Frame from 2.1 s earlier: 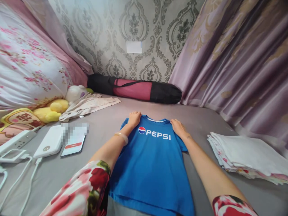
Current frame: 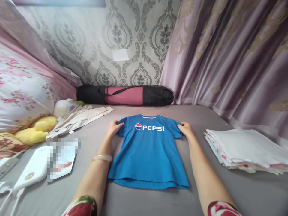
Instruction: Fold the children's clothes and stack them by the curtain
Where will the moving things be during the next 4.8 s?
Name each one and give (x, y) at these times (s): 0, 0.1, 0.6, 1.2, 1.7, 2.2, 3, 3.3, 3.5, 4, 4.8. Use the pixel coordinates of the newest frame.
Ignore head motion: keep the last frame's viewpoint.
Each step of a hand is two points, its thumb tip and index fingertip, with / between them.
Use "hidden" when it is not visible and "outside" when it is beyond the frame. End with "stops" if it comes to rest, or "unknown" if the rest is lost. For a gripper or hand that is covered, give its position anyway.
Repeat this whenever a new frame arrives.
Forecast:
left hand: (124, 123)/(120, 125) (124, 120)/(120, 124) (122, 119)/(120, 118) (118, 122)/(121, 121) (118, 123)/(119, 120) (114, 136)/(112, 134) (114, 178)/(117, 161) (113, 176)/(116, 158) (115, 175)/(118, 159) (106, 178)/(113, 165) (131, 158)/(133, 148)
right hand: (179, 125)/(178, 125) (180, 123)/(180, 123) (179, 123)/(180, 126) (181, 124)/(182, 124) (183, 124)/(184, 125) (187, 148)/(188, 147) (186, 179)/(180, 176) (186, 176)/(185, 179) (190, 179)/(186, 180) (199, 186)/(190, 182) (161, 158)/(160, 146)

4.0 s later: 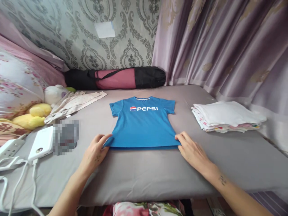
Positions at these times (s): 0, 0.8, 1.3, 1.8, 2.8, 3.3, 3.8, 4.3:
left hand: (108, 145)/(112, 136) (127, 130)/(128, 122) (124, 128)/(121, 120) (93, 138)/(97, 136) (101, 133)/(103, 135) (116, 133)/(113, 136) (139, 138)/(139, 127) (145, 138)/(142, 124)
right hand: (183, 143)/(176, 142) (153, 128)/(153, 119) (158, 128)/(158, 120) (159, 129)/(159, 120) (159, 130)/(159, 121) (155, 127)/(156, 119) (146, 114)/(149, 108) (147, 102)/(151, 99)

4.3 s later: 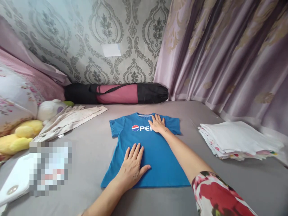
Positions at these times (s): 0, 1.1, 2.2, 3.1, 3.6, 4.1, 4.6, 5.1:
left hand: (149, 167)/(146, 147) (143, 156)/(132, 144) (142, 156)/(133, 144) (140, 156)/(132, 144) (135, 155)/(131, 145) (141, 162)/(135, 148) (130, 156)/(122, 145) (143, 148)/(138, 149)
right hand: (149, 120)/(153, 116) (158, 121)/(162, 117) (128, 119)/(129, 114) (152, 117)/(155, 113) (142, 153)/(142, 140) (160, 161)/(156, 148) (172, 150)/(172, 140) (179, 154)/(182, 162)

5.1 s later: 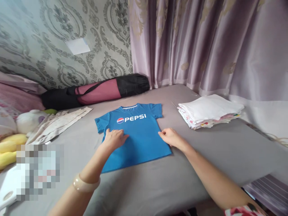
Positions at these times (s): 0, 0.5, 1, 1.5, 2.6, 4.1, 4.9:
left hand: (127, 135)/(123, 137) (165, 116)/(160, 113) (159, 114)/(160, 111) (153, 106)/(153, 107) (140, 114)/(139, 110) (136, 117)/(136, 111) (136, 117)/(137, 111)
right hand: (159, 133)/(162, 139) (159, 145)/(167, 147) (159, 143)/(166, 143) (158, 145)/(156, 140) (149, 123)/(148, 117) (142, 125)/(144, 117) (147, 165)/(146, 147)

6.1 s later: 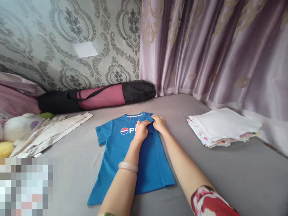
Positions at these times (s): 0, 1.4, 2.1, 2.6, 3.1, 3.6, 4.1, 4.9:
left hand: (144, 128)/(151, 123) (139, 127)/(140, 122) (124, 168)/(122, 151) (125, 195)/(128, 184) (125, 187)/(131, 187) (102, 168)/(101, 163) (102, 171)/(100, 178) (101, 173)/(100, 175)
right hand: (155, 120)/(150, 116) (143, 122)/(147, 116) (150, 149)/(151, 135) (172, 187)/(163, 182) (174, 177)/(165, 182) (153, 142)/(148, 136) (141, 127)/(145, 120) (97, 138)/(98, 132)

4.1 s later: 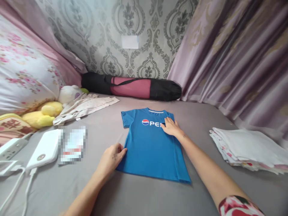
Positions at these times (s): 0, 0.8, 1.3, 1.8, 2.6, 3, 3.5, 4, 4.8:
blue Pepsi T-shirt: (153, 143) (151, 141) (154, 142) (157, 142) (159, 142) stops
left hand: (126, 149)/(123, 154) (125, 150)/(123, 151) (128, 151)/(128, 149) (140, 152)/(139, 153) (142, 160)/(141, 163) (141, 158)/(145, 151) (143, 163)/(149, 152) (142, 162)/(148, 151) (134, 161)/(144, 150)
right hand: (162, 124)/(165, 118) (122, 121)/(123, 116) unknown

